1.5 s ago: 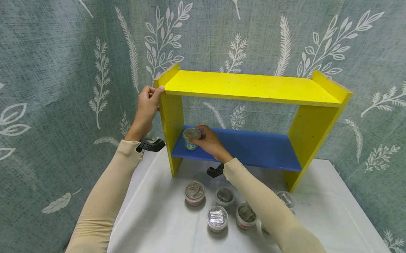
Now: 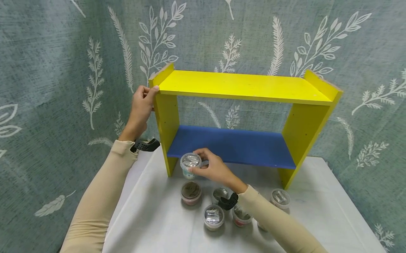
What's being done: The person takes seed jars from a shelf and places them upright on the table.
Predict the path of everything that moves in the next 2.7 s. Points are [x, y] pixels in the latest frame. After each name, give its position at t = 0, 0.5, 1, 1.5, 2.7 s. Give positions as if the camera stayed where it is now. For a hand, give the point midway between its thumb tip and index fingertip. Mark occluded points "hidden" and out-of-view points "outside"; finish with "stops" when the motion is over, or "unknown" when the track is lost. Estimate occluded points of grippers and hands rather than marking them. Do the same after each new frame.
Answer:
clear-lidded seed jar with teal label: [190, 165] [187, 180] [185, 196] [183, 208] [184, 220]
right hand: [187, 161] [183, 176] [180, 192] [179, 204] [180, 217]

